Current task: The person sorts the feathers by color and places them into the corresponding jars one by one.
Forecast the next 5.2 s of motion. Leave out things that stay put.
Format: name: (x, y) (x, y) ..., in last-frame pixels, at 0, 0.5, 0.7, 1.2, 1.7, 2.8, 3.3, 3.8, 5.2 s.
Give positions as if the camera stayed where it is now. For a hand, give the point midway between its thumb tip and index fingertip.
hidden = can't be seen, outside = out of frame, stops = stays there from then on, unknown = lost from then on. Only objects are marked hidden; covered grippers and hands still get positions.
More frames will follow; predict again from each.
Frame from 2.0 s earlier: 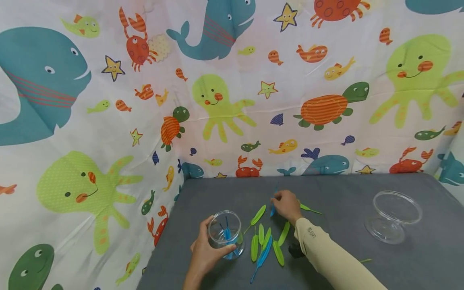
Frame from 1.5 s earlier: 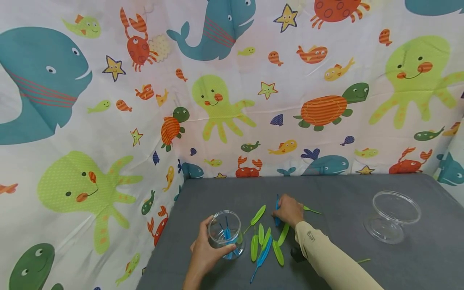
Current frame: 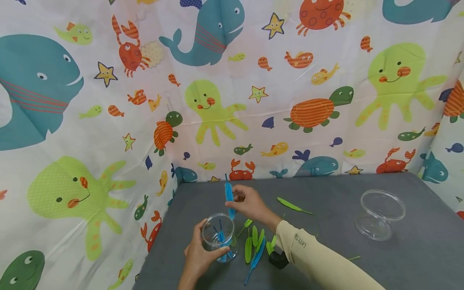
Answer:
blue feather: (230, 198) (222, 204) (221, 207) (219, 213) (222, 235) hidden hidden hidden hidden
blue feather: hidden hidden hidden hidden hidden outside outside outside (263, 286)
right hand: (229, 200) (221, 207) (219, 209) (218, 212) (222, 205) (246, 219) (256, 245) (262, 273) (261, 286)

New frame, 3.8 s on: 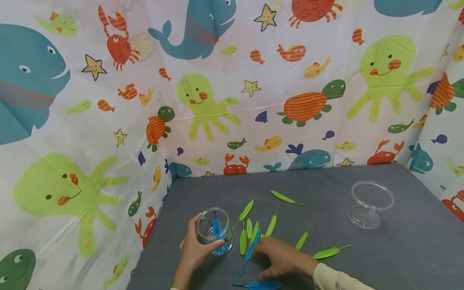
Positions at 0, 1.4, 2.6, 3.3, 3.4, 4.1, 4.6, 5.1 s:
blue feather: (260, 285) (257, 277) (240, 236) (236, 227) (236, 224) (228, 210) (220, 205) (216, 207)
right hand: (256, 265) (255, 277) (240, 238) (236, 228) (237, 226) (229, 213) (221, 207) (217, 208)

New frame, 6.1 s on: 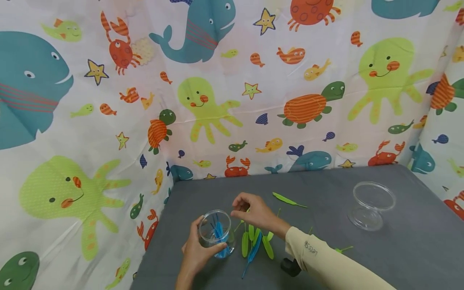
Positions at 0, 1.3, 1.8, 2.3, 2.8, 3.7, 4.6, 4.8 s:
blue feather: (254, 251) (252, 252) (253, 251) (253, 250) (250, 253) (250, 252) (249, 221) (245, 214)
right hand: (234, 210) (262, 242) (260, 237) (256, 240) (257, 247) (260, 250) (251, 227) (246, 220)

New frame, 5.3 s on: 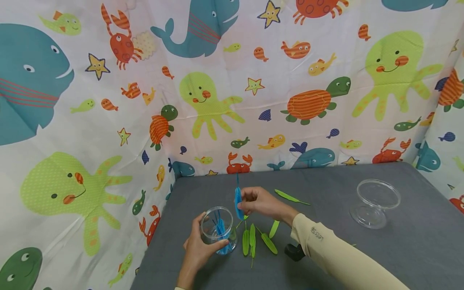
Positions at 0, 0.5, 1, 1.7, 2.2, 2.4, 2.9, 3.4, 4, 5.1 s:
blue feather: (239, 201) (229, 199) (223, 202) (220, 227) hidden hidden hidden hidden hidden hidden
right hand: (240, 206) (230, 204) (224, 206) (219, 204) (232, 201) (239, 202) (253, 212) (265, 234) (290, 271) outside

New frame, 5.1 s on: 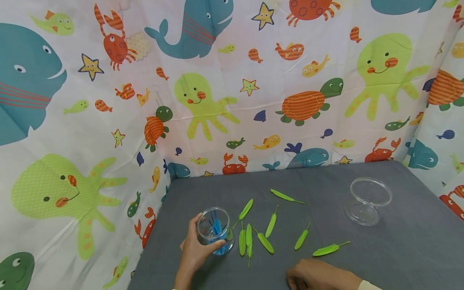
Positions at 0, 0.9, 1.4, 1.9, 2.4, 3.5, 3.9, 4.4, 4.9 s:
dark blue feather: hidden (285, 278) (266, 241) (250, 218) (232, 212) (215, 208) (213, 212) (215, 226) (216, 228)
right hand: outside (288, 276) (269, 245) (252, 224) (233, 216) (216, 210) (214, 211) (214, 213) (234, 206)

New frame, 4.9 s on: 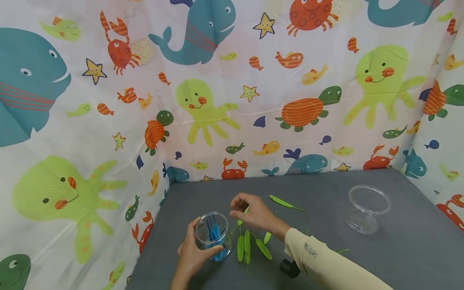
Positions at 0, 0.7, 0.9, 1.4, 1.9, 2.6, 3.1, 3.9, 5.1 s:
small clear plastic jar: (214, 235) (211, 233) (208, 232) (204, 228) (205, 228) (207, 227) (202, 224) stops
wide clear plastic jar: (366, 209) (366, 209) (366, 209) (366, 209) (364, 208) (359, 210) (346, 213) (343, 215) (342, 217)
left hand: (213, 229) (209, 226) (207, 224) (200, 219) (198, 215) (210, 212) (232, 214) (236, 211) (277, 199)
right hand: (233, 210) (284, 194) (298, 192) (335, 188) (360, 190) (356, 194) (349, 199) (344, 205) (343, 207)

